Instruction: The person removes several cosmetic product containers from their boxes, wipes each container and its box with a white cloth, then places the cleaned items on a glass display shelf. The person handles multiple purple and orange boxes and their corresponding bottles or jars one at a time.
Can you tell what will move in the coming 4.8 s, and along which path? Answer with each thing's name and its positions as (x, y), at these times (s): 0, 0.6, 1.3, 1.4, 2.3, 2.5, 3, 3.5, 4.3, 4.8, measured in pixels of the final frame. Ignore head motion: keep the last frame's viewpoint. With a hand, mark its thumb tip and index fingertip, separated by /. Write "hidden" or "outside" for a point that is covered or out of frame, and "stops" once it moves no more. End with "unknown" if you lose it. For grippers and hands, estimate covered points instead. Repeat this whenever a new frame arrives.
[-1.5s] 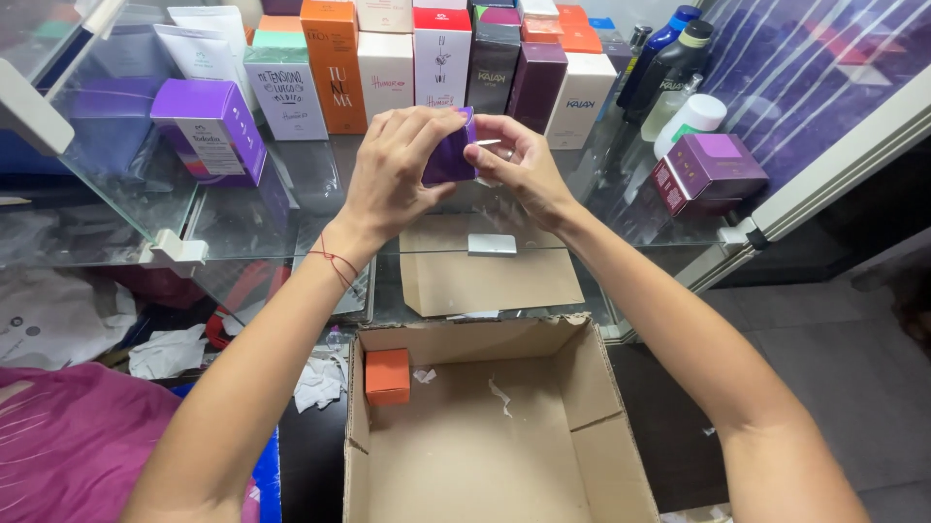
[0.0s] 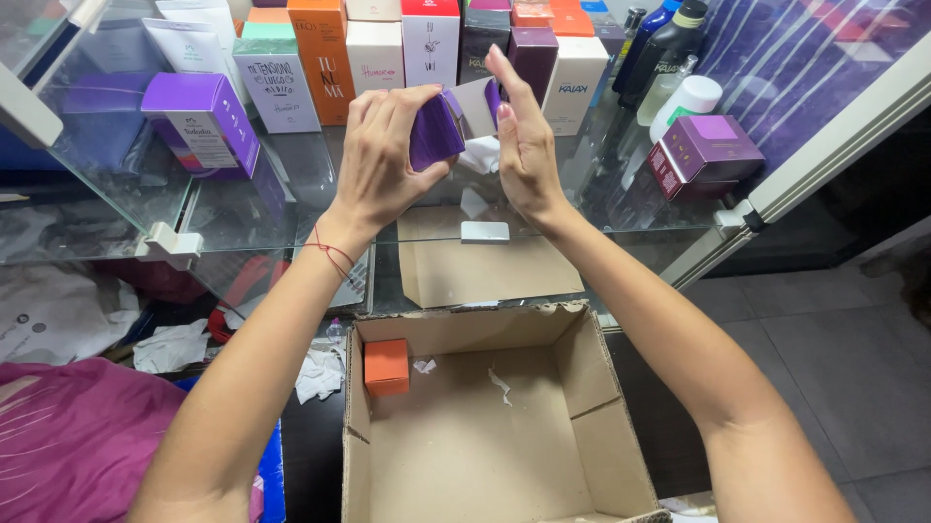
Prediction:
purple product box: (433, 131) (434, 123) (413, 96) (414, 89) (353, 107) (344, 114) (333, 105) stops
white roll-on bottle with purple label: hidden hidden hidden hidden (466, 120) (457, 133) (446, 125) (427, 124) (474, 131) (460, 121)
crumpled white cloth: (480, 154) (480, 154) (480, 154) (480, 154) (480, 154) (480, 154) (480, 154) (458, 185) (478, 96) (448, 117)
left hand: (443, 156)/(437, 87) (451, 155)/(450, 113) (438, 131)/(453, 83) (435, 124)/(467, 90) (375, 126)/(309, 63) (373, 131)/(287, 71) (453, 169)/(442, 96) (441, 154)/(416, 96) (485, 178)/(475, 120) (477, 146)/(464, 105)
right hand: (502, 110)/(493, 53) (474, 123)/(453, 117) (476, 115)/(469, 101) (489, 107)/(461, 105) (461, 146)/(482, 94) (451, 158)/(472, 102) (454, 158)/(471, 98) (475, 206)/(458, 184) (498, 114)/(478, 87) (484, 129)/(453, 116)

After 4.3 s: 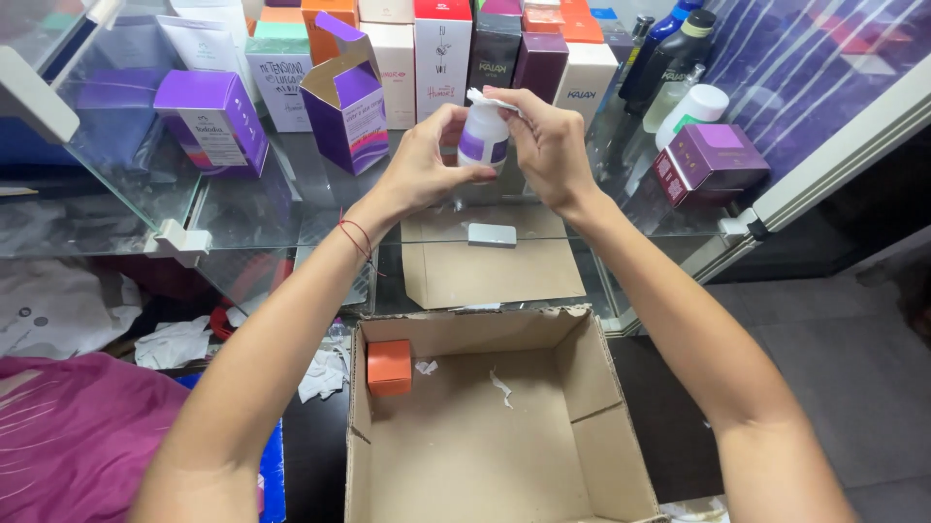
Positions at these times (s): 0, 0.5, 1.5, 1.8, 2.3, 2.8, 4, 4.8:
white roll-on bottle with purple label: (483, 135) (469, 125) (451, 118) (441, 111) (462, 120) (445, 115) (485, 133) (460, 129)
crumpled white cloth: (492, 102) (457, 120) (466, 99) (431, 136) (481, 83) (452, 111) (493, 156) (473, 93)
left hand: (493, 182)/(485, 124) (486, 150)/(473, 109) (433, 94)/(468, 89) (417, 91)/(465, 100) (446, 101)/(479, 102) (427, 93)/(470, 95) (493, 168)/(487, 106) (469, 157)/(456, 106)
right hand: (508, 119)/(489, 91) (494, 134)/(464, 120) (488, 137)/(455, 90) (447, 179)/(416, 157) (477, 135)/(454, 93) (475, 155)/(440, 109) (504, 102)/(475, 133) (488, 120)/(479, 88)

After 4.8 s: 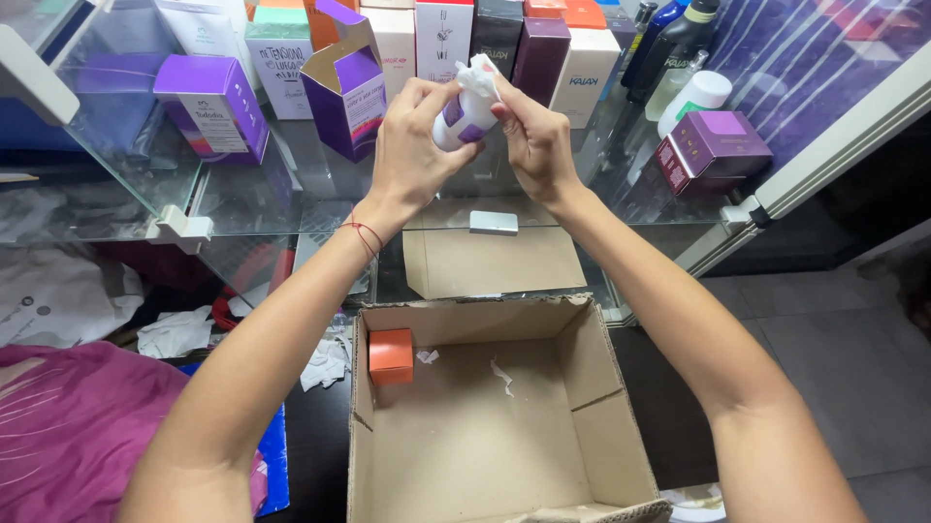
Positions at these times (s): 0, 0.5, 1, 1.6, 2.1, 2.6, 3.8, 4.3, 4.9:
purple product box: (346, 96) (346, 96) (346, 96) (346, 96) (319, 82) (418, 108) (420, 113) (433, 110) (450, 112)
white roll-on bottle with purple label: (464, 116) (443, 101) (466, 101) (493, 100) (505, 89) (505, 117) (470, 111) (454, 98) hidden
crumpled white cloth: (480, 77) (461, 90) (473, 78) (472, 156) stops
left hand: (473, 145)/(461, 93) (458, 121)/(436, 60) (486, 134)/(455, 54) (495, 134)/(425, 43) (365, 102)/(289, 55) (424, 148)/(431, 92) (424, 149)/(442, 99) (424, 143)/(441, 71) (446, 148)/(452, 93)
right hand: (493, 108)/(484, 74) (504, 119)/(484, 85) (461, 141)/(488, 71) (467, 132)/(512, 69) (482, 124)/(541, 69) (478, 152)/(546, 103) (456, 141)/(493, 83) (479, 145)/(458, 121) (490, 111)/(492, 81)

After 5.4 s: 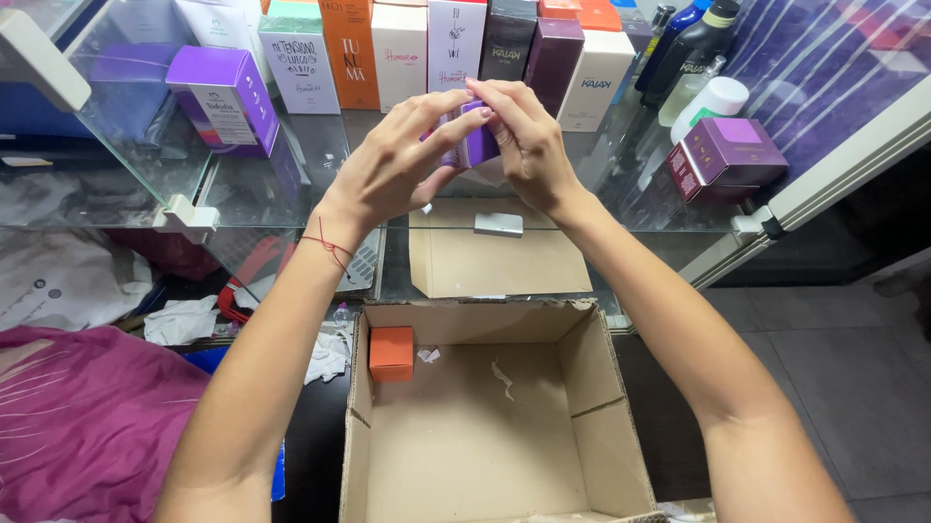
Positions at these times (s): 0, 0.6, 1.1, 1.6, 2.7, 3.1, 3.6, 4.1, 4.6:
purple product box: (468, 134) (425, 107) (459, 136) (451, 126) (396, 88) (427, 107) (436, 121) (458, 65) (468, 91)
crumpled white cloth: (482, 170) (469, 147) (464, 88) (448, 137) (430, 154) (439, 146) (460, 106) (469, 100) (504, 65)
left hand: (445, 166)/(479, 106) (440, 134)/(409, 63) (453, 176)/(437, 80) (453, 168)/(438, 118) (360, 68)/(406, 72) (390, 82)/(438, 93) (429, 108)/(451, 103) (424, 43)/(474, 45) (471, 96)/(488, 83)
right hand: (488, 113)/(471, 82) (476, 152)/(467, 137) (476, 83)/(465, 54) (480, 157)/(425, 118) (445, 164)/(417, 141) (451, 149)/(423, 113) (472, 116)/(456, 66) (472, 124)/(453, 86) (509, 90)/(507, 36)

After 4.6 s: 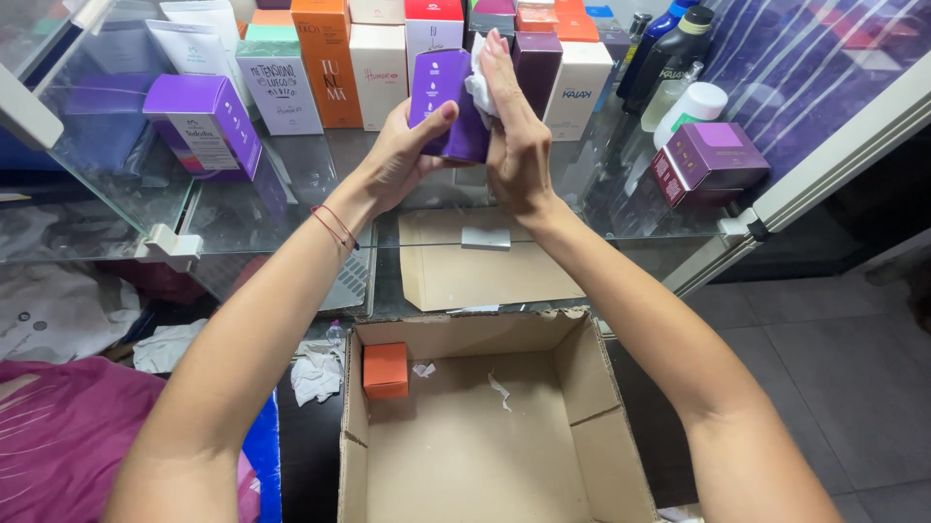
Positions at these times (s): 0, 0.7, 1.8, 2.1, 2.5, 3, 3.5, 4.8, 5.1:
purple product box: (447, 106) (449, 112) (420, 83) (336, 105) (291, 121) (272, 107) (275, 115) stops
crumpled white cloth: (480, 80) (484, 139) (480, 148) (469, 160) (467, 163) (469, 164) (485, 171) stops
orange product box: (384, 370) (384, 370) (384, 370) (384, 370) (384, 370) (384, 370) (384, 370) (426, 190) (440, 155)
left hand: (449, 111)/(467, 95) (435, 98)/(438, 60) (449, 109)/(371, 54) (366, 113)/(298, 75) (338, 134)/(270, 100) (324, 125)/(250, 90) (434, 367)/(431, 343) (420, 229)/(422, 129) (415, 179)/(443, 71)
right hand: (488, 102)/(482, 50) (482, 123)/(455, 113) (482, 108)/(462, 128) (468, 123)/(460, 150) (464, 125)/(461, 148) (462, 137)/(468, 115) (471, 141)/(475, 124) (478, 137)/(475, 114) (431, 179)/(461, 90)

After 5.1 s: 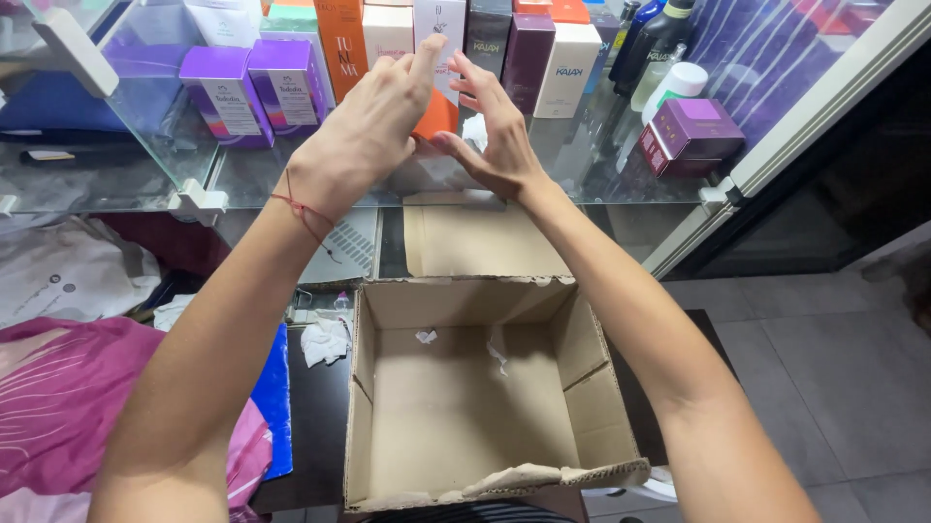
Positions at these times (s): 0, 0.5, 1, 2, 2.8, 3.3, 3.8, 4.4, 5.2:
orange product box: (435, 116) (449, 116) (443, 97) (444, 101) (451, 93) (451, 86) (453, 99) (435, 41) (364, 43)
white roll-on bottle with orange label: hidden hidden hidden hidden hidden (445, 89) (454, 93) (460, 88) (468, 82)
left hand: (413, 141)/(438, 37) (452, 156)/(457, 75) (448, 126)/(447, 56) (452, 125)/(447, 58) (463, 121)/(439, 87) (464, 119)/(444, 54) (445, 116)/(455, 52) (451, 67)/(483, 44) (383, 86)/outside
right hand: (427, 140)/(455, 57) (443, 122)/(460, 60) (455, 103)/(458, 66) (467, 97)/(464, 48) (485, 93)/(457, 75) (503, 73)/(486, 90) (461, 106)/(469, 97) (468, 98)/(470, 67) (456, 107)/(476, 66)

